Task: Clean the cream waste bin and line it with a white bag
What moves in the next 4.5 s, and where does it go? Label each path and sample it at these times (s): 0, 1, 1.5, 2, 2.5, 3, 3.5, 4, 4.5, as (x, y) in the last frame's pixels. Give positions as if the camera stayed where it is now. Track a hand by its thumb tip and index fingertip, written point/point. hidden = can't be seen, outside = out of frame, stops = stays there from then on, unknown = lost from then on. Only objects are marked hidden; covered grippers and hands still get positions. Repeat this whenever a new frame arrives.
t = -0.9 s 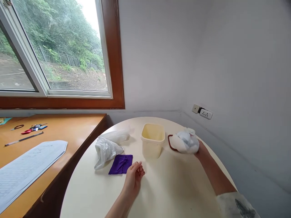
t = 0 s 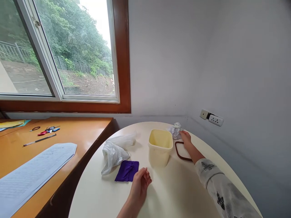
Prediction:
purple cloth: (127, 171) (127, 171) (127, 171) (127, 171) (127, 171) (127, 171) (127, 171) (127, 171) (132, 180)
loose white plastic bag: (115, 153) (115, 153) (115, 153) (117, 154) (115, 147) (115, 128) (113, 160) (114, 157) (117, 157)
left hand: (148, 168)/(145, 178) (148, 169)/(145, 179) (143, 168)/(141, 178) (115, 159)/(118, 146) (115, 154)/(113, 152) (112, 127)/(112, 128) (104, 165)/(106, 166) (107, 172)/(110, 171) (109, 173)/(112, 172)
right hand: (181, 130)/(182, 130) (181, 155)/(178, 151) (182, 161)/(179, 154) (181, 162)/(179, 154) (182, 162)/(180, 155) (183, 162)/(181, 155) (186, 161)/(183, 153) (144, 188)/(136, 182) (140, 186)/(135, 185)

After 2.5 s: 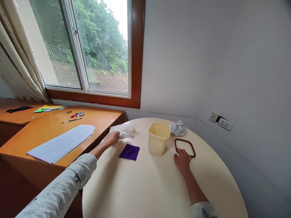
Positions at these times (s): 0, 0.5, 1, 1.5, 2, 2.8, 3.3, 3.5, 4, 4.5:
purple cloth: (130, 152) (130, 152) (130, 152) (130, 152) (132, 159) (167, 161) (165, 160) (162, 161) (160, 168) (157, 167)
loose white plastic bag: (122, 131) (123, 115) (119, 140) (121, 139) (123, 140) (132, 144) stops
left hand: (121, 137)/(120, 135) (121, 113)/(120, 114) (113, 142)/(114, 143) (115, 148)/(117, 149) (115, 149)/(118, 149) (143, 155)/(146, 155) (161, 160)/(162, 156) (160, 160)/(161, 157) (162, 162)/(163, 159) (160, 164)/(161, 159)
right hand: (178, 154)/(177, 149) (179, 155)/(178, 149) (180, 154)/(179, 147) (140, 164)/(134, 158) (137, 163)/(134, 161) (171, 155)/(169, 154) (168, 155)/(165, 153) (165, 158)/(162, 154) (162, 158)/(157, 163) (160, 164)/(157, 167)

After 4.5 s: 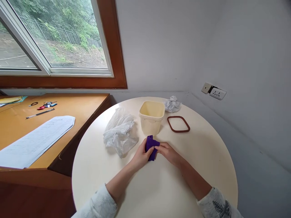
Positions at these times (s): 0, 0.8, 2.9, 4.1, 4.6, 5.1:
cream waste bin: (151, 117) (151, 117) (158, 138) (161, 142) (164, 144) (164, 140)
purple cloth: (152, 148) (153, 150) (152, 138) hidden (162, 158) (159, 144)
left hand: (155, 146)/(155, 140) (157, 146)/(154, 133) (150, 160)/(144, 121) (156, 161)/(145, 128) (158, 163)/(149, 131) (156, 156)/(154, 128)
right hand: (155, 146)/(152, 150) (158, 145)/(154, 144) (157, 140)/(157, 141) unknown

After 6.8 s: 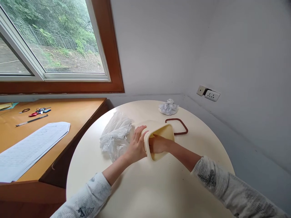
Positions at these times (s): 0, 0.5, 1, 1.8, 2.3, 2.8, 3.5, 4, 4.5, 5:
cream waste bin: (158, 141) (160, 140) (159, 131) (155, 132) (157, 135) (159, 131) (157, 130) (157, 133) (158, 129) (156, 126)
purple cloth: (151, 138) (156, 151) (166, 146) (154, 144) (160, 146) (166, 149) (153, 148) (166, 153) (182, 160) (168, 114)
left hand: (151, 146)/(149, 132) (154, 149)/(152, 127) (149, 145)/(152, 116) (151, 140)/(141, 123) (154, 142)/(150, 125) (154, 147)/(150, 116) (153, 140)/(144, 121) (153, 143)/(149, 123) (154, 142)/(148, 119) (154, 141)/(144, 116)
right hand: (146, 147)/(143, 146) (158, 157)/(150, 149) (171, 150)/(161, 142) (159, 149)/(150, 146) (149, 141)/(149, 142) (169, 153)/(159, 145) (153, 149)/(148, 145) unknown

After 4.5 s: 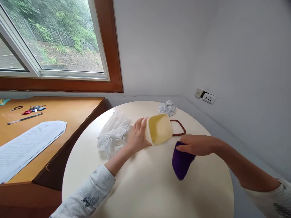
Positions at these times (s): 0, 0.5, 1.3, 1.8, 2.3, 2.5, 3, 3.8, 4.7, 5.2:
cream waste bin: (159, 129) (156, 126) (155, 127) (152, 124) (147, 121) (145, 120) (142, 119) stops
brown bin rim ring: (176, 128) (176, 128) (176, 128) (176, 128) (176, 128) (176, 128) (176, 128) (159, 155) (155, 159) (153, 160)
purple cloth: (182, 160) (168, 115) (181, 118) (171, 123) (162, 159) (174, 135) (170, 133) (159, 175) (144, 147) (145, 168)
left hand: (154, 143)/(149, 119) (154, 142)/(145, 116) (152, 142)/(143, 117) (152, 138)/(142, 116) unknown
right hand: (175, 147)/(187, 152) (167, 116)/(165, 112) (176, 117)/(177, 123) (174, 120)/(166, 119) (162, 140)/(153, 144) (179, 127)/(174, 132) (170, 137)/(168, 130) (159, 180)/(152, 166) (141, 152)/(136, 144) (147, 168)/(140, 176)

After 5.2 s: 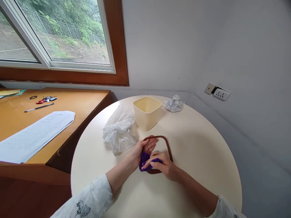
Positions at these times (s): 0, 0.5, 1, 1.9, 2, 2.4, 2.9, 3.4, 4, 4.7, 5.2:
brown bin rim ring: (157, 154) (157, 154) (157, 155) (158, 151) (158, 150) (159, 152) (159, 152) (162, 149) (199, 139) (201, 142) (201, 142)
purple cloth: (148, 162) (173, 133) (161, 142) (153, 176) (158, 174) (190, 140) (198, 135) (199, 139) stops
loose white plastic bag: (119, 130) (119, 130) (119, 130) (119, 130) (119, 130) (119, 130) (119, 130) (119, 130) (119, 130) (121, 134) (126, 140)
left hand: (151, 140)/(153, 136) (150, 147)/(154, 136) (149, 148)/(152, 136) (148, 148)/(149, 135) (148, 148)/(149, 135) (147, 148)/(149, 135) (148, 146)/(149, 135) (150, 145)/(150, 132) (154, 151)/(158, 148) (117, 143)/(120, 135) (106, 134)/(107, 133)
right hand: (150, 162)/(143, 169) (171, 132)/(166, 135) (165, 145)/(157, 136) (155, 176)/(150, 172) (159, 168)/(150, 164) (201, 137)/(200, 128) (191, 138)/(189, 134) (174, 143)/(170, 143) (211, 138)/(212, 137) (142, 141)/(141, 139) (145, 136)/(145, 139)

